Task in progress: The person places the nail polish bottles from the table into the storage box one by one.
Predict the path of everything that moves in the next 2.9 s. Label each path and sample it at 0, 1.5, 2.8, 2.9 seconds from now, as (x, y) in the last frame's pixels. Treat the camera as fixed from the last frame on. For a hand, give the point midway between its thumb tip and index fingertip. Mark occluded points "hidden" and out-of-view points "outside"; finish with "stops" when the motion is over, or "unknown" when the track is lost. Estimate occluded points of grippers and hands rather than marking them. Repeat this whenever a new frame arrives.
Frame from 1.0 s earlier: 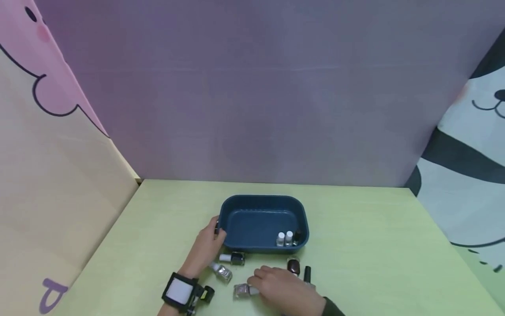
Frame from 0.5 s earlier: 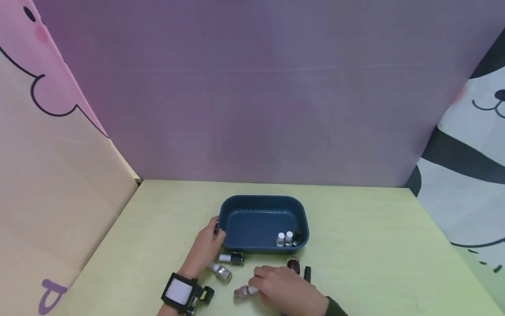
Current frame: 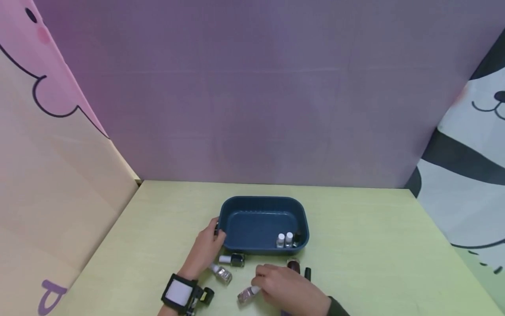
pink glitter nail polish bottle with white cap: (248, 295) (252, 286) (255, 278) (255, 277)
right hand: (260, 292) (256, 289) (259, 278) (259, 276)

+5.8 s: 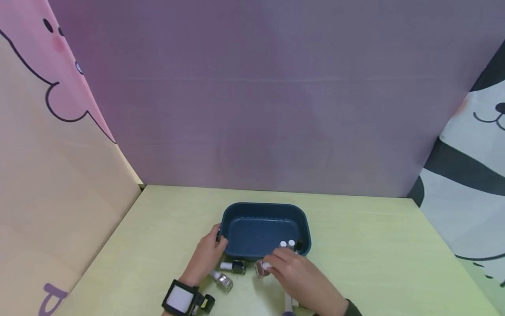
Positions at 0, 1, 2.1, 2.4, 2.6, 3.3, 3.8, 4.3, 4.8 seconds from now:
pink glitter nail polish bottle with white cap: (263, 268) (265, 263) (266, 259) (266, 258) (267, 258) (268, 255) (269, 253) (271, 251) (273, 247)
right hand: (267, 268) (272, 264) (275, 260) (274, 258) (273, 257) (274, 255) (275, 254) (277, 251) (280, 249)

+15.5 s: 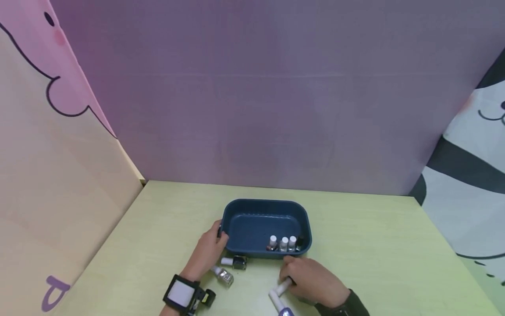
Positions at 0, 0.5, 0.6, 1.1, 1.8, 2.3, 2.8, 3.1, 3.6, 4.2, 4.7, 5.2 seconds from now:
dark maroon nail polish bottle with long white cap: (287, 283) (285, 281) (285, 280) (284, 278) (282, 276) (282, 275) (282, 273) (284, 271) (284, 273) (282, 273) stops
right hand: (286, 288) (286, 285) (286, 284) (285, 281) (281, 279) (281, 278) (282, 276) stops

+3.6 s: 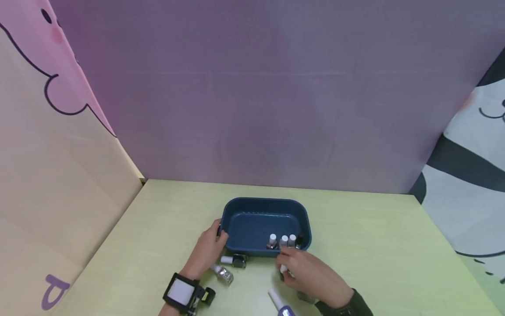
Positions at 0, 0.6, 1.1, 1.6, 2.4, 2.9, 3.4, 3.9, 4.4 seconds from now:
dark maroon nail polish bottle with long white cap: (283, 271) (281, 271) (281, 270) (280, 268) (281, 266) (281, 264) (282, 262) stops

